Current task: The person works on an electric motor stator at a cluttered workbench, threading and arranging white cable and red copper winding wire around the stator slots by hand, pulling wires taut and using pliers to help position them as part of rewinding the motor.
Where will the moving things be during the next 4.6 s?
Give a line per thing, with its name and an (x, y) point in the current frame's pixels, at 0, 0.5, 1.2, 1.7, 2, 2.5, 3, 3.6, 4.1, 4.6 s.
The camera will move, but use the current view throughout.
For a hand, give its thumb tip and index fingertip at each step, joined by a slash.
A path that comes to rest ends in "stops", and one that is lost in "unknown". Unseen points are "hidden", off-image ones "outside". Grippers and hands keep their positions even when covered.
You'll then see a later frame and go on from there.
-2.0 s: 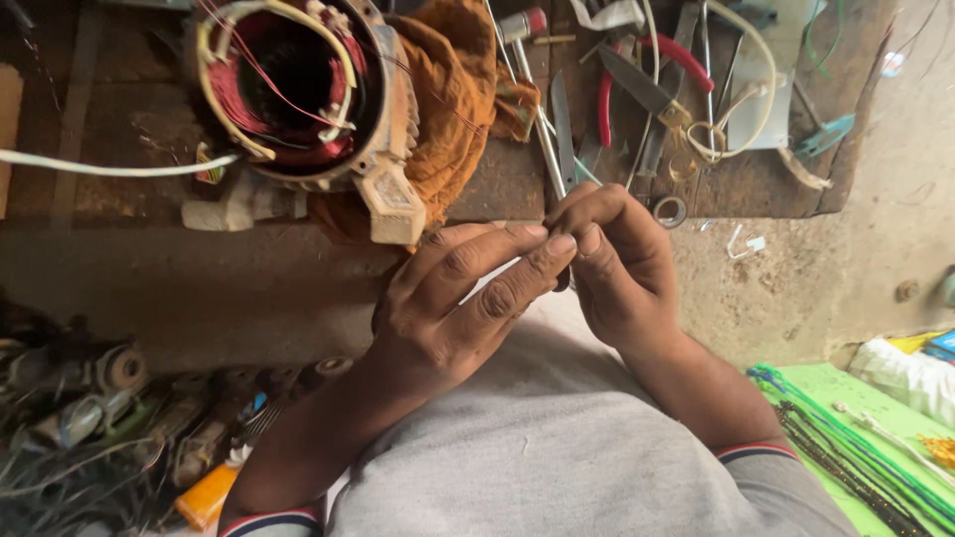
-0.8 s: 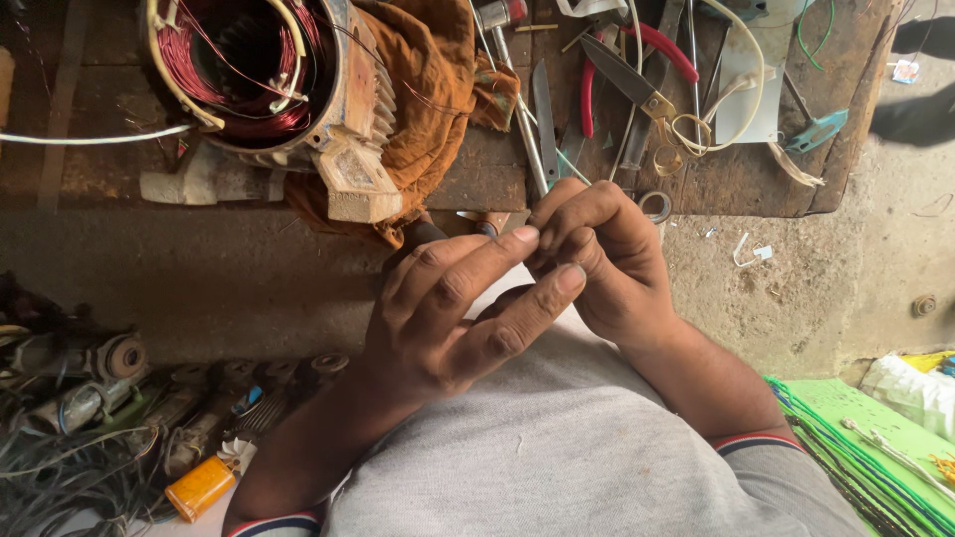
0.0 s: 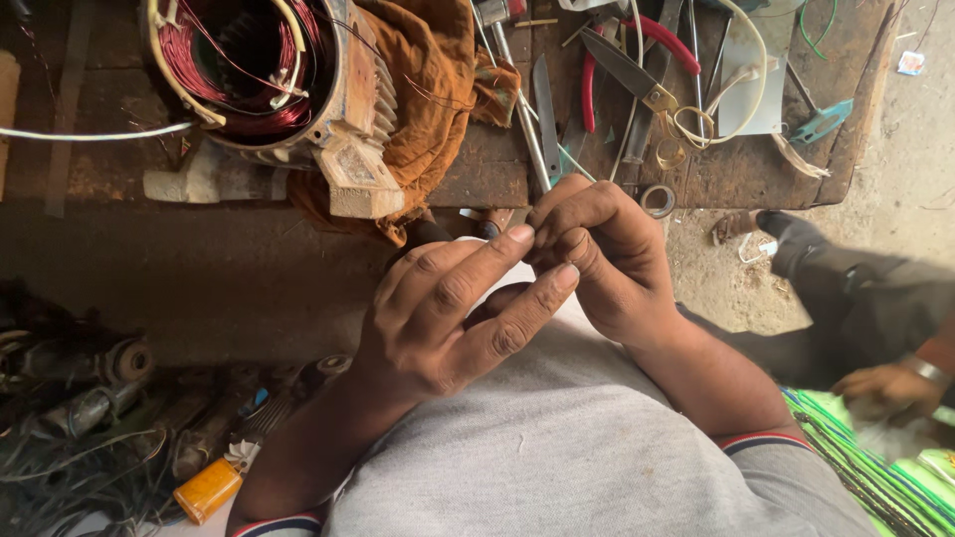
thin pale green sleeve: (564, 152) (564, 152) (564, 152) (564, 152) (561, 164) (499, 199) (441, 176) (348, 20) (383, 89) hidden
left hand: (544, 287)/(573, 276) (534, 280)/(585, 284) (345, 268)/(326, 254) (300, 304)/(283, 289) (304, 272)/(288, 259) (468, 272)/(430, 202) (366, 155)/(395, 142) (290, 181)/(293, 126) (316, 171)/(312, 121) (449, 220)/(462, 200)
right hand: (576, 241)/(556, 242) (585, 254)/(563, 253) (709, 57)/(699, 51) (534, 123)/(557, 108) (505, 90)/(505, 66) (699, 165)/(693, 158) (546, 185)/(547, 165) (403, 56)/(386, 33) (390, 130)/(386, 73) (478, 218)/(479, 170)

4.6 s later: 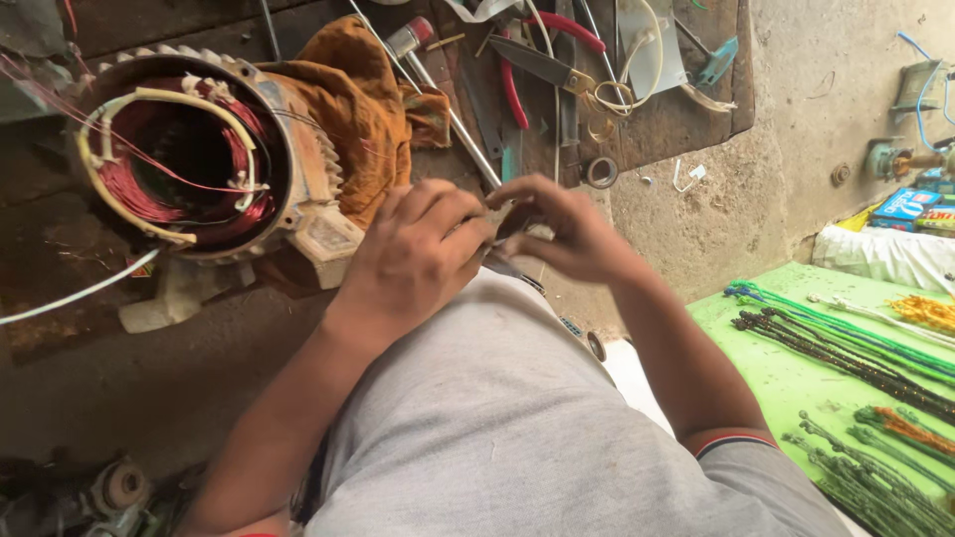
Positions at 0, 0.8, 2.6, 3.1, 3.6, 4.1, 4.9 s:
brass-handled scissors: (573, 79) (615, 84) (568, 81) (562, 89) stops
thin pale green sleeve: hidden hidden (513, 426) (513, 426) (489, 399) (435, 338) (423, 312)
long cream sleeving tube: (657, 45) (577, 9) (595, 70) stops
left hand: (480, 246)/(489, 224) (582, 9)/(573, 16) unknown
right hand: (501, 235)/(491, 191) (614, 122)/(624, 120) (542, 168)/(551, 147) (478, 211)/(491, 186) (412, 272)/(419, 258) (464, 310)/(426, 319) (402, 323)/(386, 306)

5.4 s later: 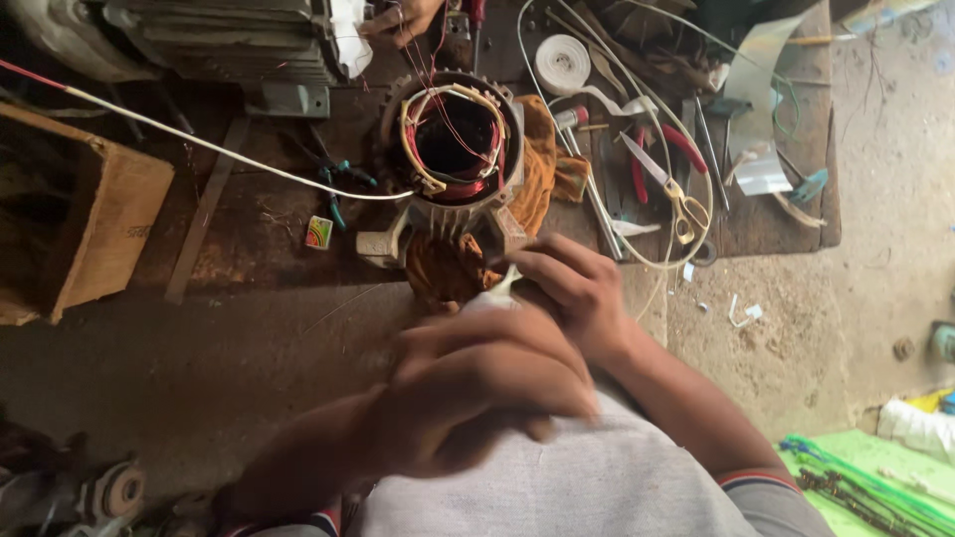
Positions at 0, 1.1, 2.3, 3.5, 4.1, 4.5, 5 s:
thin pale green sleeve: (510, 277) hidden (862, 174) (929, 200) (933, 199) (893, 156) (868, 131)
red copper lead wires: hidden (582, 180) (762, 242) (761, 241) (771, 232) (758, 211) (744, 199)
left hand: (514, 408)/(539, 386) (572, 294)/(576, 287) (749, 263)/(752, 245) (740, 253)/(732, 245) (741, 240)/(748, 234) (748, 216)/(748, 198) (737, 206)/(726, 205)
right hand: (520, 286)/(512, 253) outside (786, 223)/(788, 197) (806, 235)/(816, 226) (792, 226)/(795, 226) (816, 190)/(805, 182) (780, 179)/(773, 183)

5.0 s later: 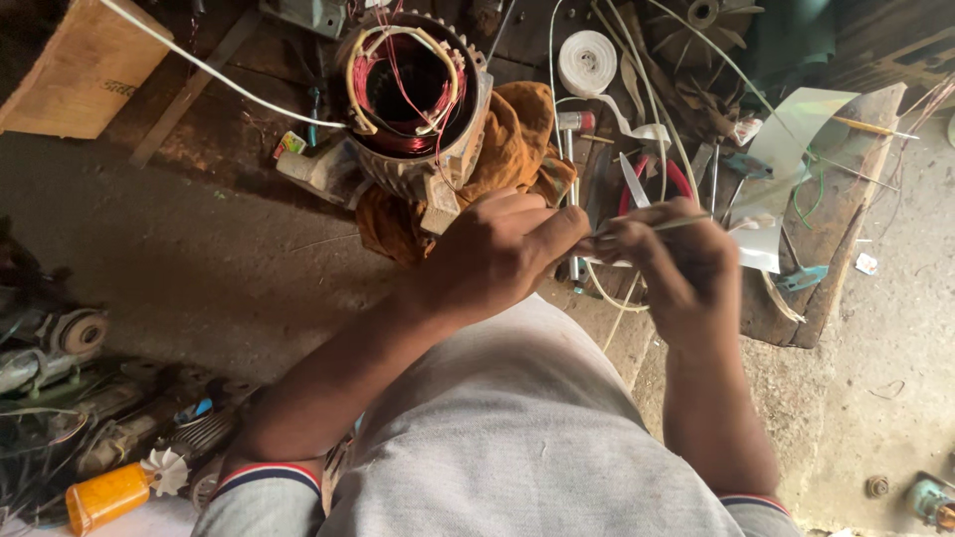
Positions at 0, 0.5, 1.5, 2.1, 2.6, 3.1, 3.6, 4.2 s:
thin pale green sleeve: (731, 206) (698, 191) (764, 331) (516, 91) (442, 41) stops
cut cream sleeve piece: hidden hidden hidden hidden hidden hidden (561, 193) (329, 217)
red copper lead wires: (591, 239) (577, 204) hidden (680, 200) hidden hidden hidden hidden
left hand: (577, 243)/(567, 238) (557, 194)/(549, 193) (711, 311)/(726, 304) (473, 56)/(491, 44) (432, 118)/(413, 119) (421, 249)/(410, 247) (509, 267)/(526, 228) (469, 292)/(462, 291)
right hand: (636, 231)/(629, 233) (622, 206)/(628, 200) (896, 381)/(857, 356) (918, 307)/(856, 305) (695, 230)/(690, 218) (658, 155)/(682, 146) (625, 245)/(615, 239) (487, 303)/(480, 259)

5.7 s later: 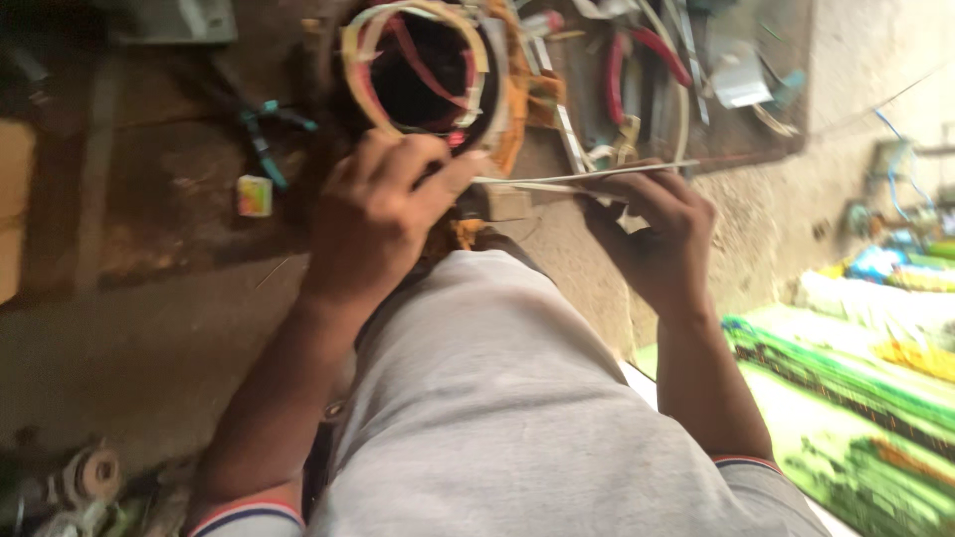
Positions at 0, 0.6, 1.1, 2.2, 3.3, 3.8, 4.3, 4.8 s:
brass-handled scissors: (628, 137) (628, 137) (628, 137) (690, 133) (644, 82) stops
cut cream sleeve piece: (575, 182) (581, 172) (615, 182) (776, 20) outside outside outside outside
white-sleeved lead wire: (500, 180) (500, 179) (500, 187) (595, 185) (653, 154) (758, 148) (792, 155) (791, 159)
left hand: (444, 180)/(475, 156) (443, 178)/(485, 157) (682, 206)/(699, 191) (780, 22)/(761, 30) (831, 183)/(857, 173) (917, 140)/outside (953, 164)/outside (953, 164)/outside
right hand: (580, 196)/(583, 175) (686, 184)/(694, 170) (687, 212)/(725, 159) (731, 140)/(717, 145) (779, 149)/(746, 145) outside outside outside

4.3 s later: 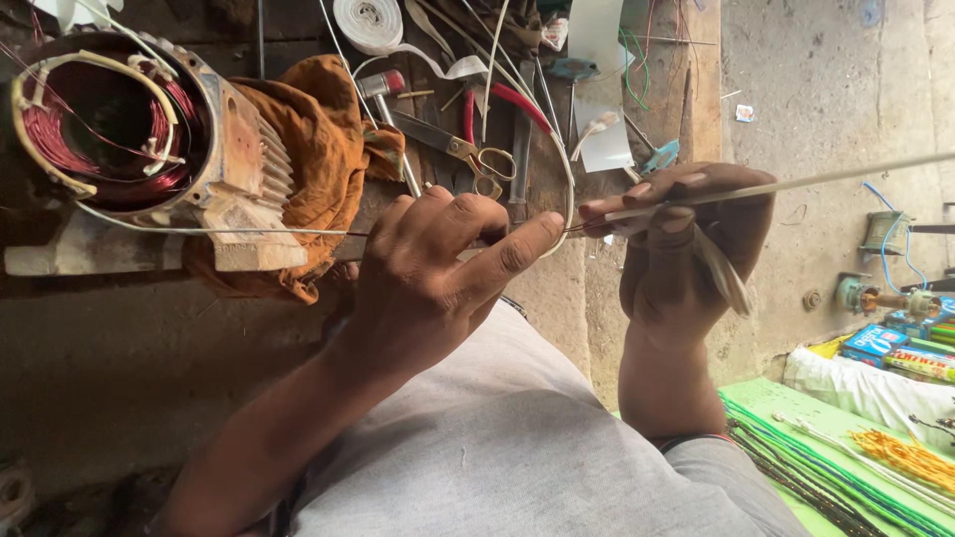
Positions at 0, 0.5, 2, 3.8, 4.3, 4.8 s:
cut cream sleeve piece: (791, 183) (786, 169) (591, 133) (356, 298) outside outside
white-sleeved lead wire: (224, 230) (230, 233) (341, 207) outside outside (31, 326)
left hand: (513, 249)/(557, 227) (516, 249)/(555, 226) (340, 200)/(321, 196) (161, 338)/(137, 280) (104, 296)/(61, 292) (8, 291)/outside
right hand: (682, 212)/(691, 192) (683, 212)/(682, 192) (455, 201)/(450, 182) (632, 309)/(663, 225) unknown

